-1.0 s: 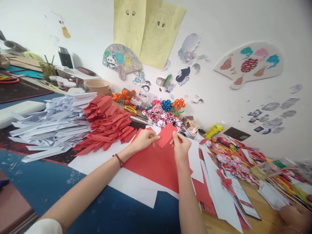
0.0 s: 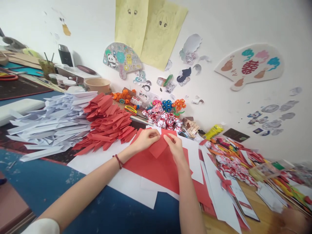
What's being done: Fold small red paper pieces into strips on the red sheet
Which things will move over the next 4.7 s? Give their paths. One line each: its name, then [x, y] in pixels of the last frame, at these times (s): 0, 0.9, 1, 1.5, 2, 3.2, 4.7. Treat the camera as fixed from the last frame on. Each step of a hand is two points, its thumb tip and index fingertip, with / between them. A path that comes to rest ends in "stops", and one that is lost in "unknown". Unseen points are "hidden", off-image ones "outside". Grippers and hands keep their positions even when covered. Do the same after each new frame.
small red paper piece: [160, 146] [177, 140] [171, 139] [163, 140] [161, 151] [156, 139] [158, 140]
left hand: [161, 136]/[160, 140] [155, 142]/[155, 144] [158, 138]/[158, 140] [156, 131]/[154, 135] [159, 136]/[156, 140] [150, 127]/[150, 129] [158, 130]/[151, 136]
right hand: [165, 136]/[164, 137] [186, 133]/[186, 135] [181, 133]/[181, 136] [171, 134]/[170, 136] [160, 140]/[159, 142] [162, 137]/[163, 129] [159, 136]/[157, 132]

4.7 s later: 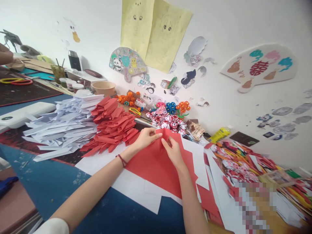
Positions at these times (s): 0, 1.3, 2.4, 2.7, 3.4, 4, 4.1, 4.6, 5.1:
small red paper piece: [162, 144] [159, 153] [163, 149] [161, 151] [171, 141] [163, 153] [162, 150] [164, 137] [167, 140]
left hand: [162, 134]/[155, 139] [163, 137]/[163, 137] [165, 140]/[164, 143] [163, 142]/[163, 143] [164, 136]/[163, 138] [162, 140]/[160, 142] [160, 136]/[158, 139] [158, 130]/[156, 132] [165, 141]/[169, 138]
right hand: [163, 139]/[161, 135] [166, 140]/[163, 139] [171, 138]/[166, 139] [166, 140]/[166, 140] [181, 136]/[181, 138] [166, 146]/[166, 149] [167, 148]/[167, 151] [168, 140]/[165, 140] [170, 141]/[169, 144]

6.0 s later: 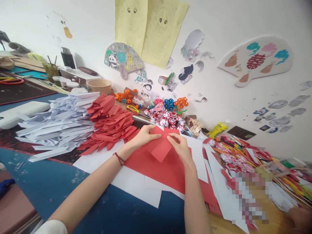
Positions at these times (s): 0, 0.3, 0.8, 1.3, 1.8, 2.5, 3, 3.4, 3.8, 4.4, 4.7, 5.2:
small red paper piece: [161, 148] [159, 152] [160, 154] [160, 153] [163, 149] [162, 142] [162, 141] [164, 138] [164, 135] [167, 133] [165, 129] [166, 127]
left hand: [163, 135]/[163, 134] [164, 136]/[163, 138] [164, 138]/[164, 140] [164, 136]/[164, 138] [164, 134]/[163, 135] [161, 130]/[159, 131] [163, 134]/[156, 137] [163, 134]/[160, 134] [160, 132]/[158, 131] unknown

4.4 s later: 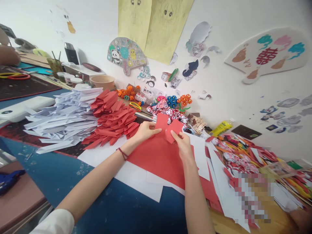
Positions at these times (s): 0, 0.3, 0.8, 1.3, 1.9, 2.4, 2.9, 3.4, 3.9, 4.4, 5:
small red paper piece: [169, 129] [167, 125] [169, 123] [181, 129] [176, 134] [169, 136] [172, 136] [175, 141] [175, 141] [181, 136] [172, 132]
small red paper piece: hidden hidden hidden [155, 120] [165, 126] [161, 134] [161, 137] [158, 133] [160, 137] [162, 139] [161, 144]
right hand: [171, 132]/[169, 131] [169, 133]/[169, 137] [172, 132]/[172, 137] [176, 131]/[177, 136] [173, 129]/[169, 134] [166, 134]/[165, 137] [166, 133]/[165, 139] [181, 134]/[181, 134] [178, 140]/[186, 140] [187, 134]/[190, 135] [179, 131]/[179, 124]

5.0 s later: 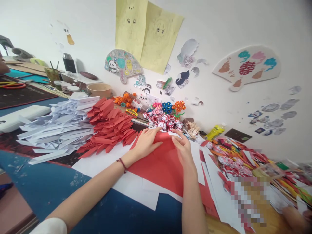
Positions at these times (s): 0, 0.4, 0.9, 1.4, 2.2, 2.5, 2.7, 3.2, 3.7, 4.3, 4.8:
small red paper piece: [167, 138] [160, 136] [160, 137] [160, 138] [160, 140] [160, 140] [159, 141] stops
left hand: [162, 142]/[162, 129] [158, 131]/[158, 127] [158, 131]/[158, 129] [159, 133]/[157, 130] [159, 133]/[158, 131] [159, 133]/[158, 131] [159, 133]/[158, 131] [159, 133]/[158, 131] [159, 133]/[158, 131] [159, 132]/[157, 131] [154, 126]/[151, 133]
right hand: [173, 137]/[173, 130] [168, 138]/[167, 139] [168, 137]/[168, 143] [169, 137]/[168, 143] [167, 139]/[168, 144] stops

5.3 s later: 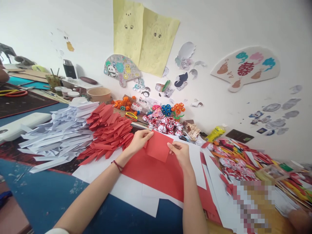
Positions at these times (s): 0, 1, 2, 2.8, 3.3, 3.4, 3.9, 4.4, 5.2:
small red paper piece: [159, 147] [161, 143] [162, 140] [159, 158] [159, 162] [159, 163] [162, 155] [159, 154] [155, 168]
left hand: [154, 132]/[152, 139] [155, 137]/[150, 142] [152, 134]/[153, 135] [156, 146]/[157, 148] [156, 148]/[155, 150] [155, 147]/[154, 150] [151, 144]/[150, 146] [155, 139]/[155, 142] [157, 150]/[157, 153]
right hand: [168, 143]/[169, 150] [171, 142]/[172, 149] [171, 141]/[171, 146] [162, 146]/[162, 150] [160, 146]/[159, 149] [162, 145]/[160, 149] [169, 143]/[168, 144] [167, 142]/[166, 142] [161, 152]/[161, 155]

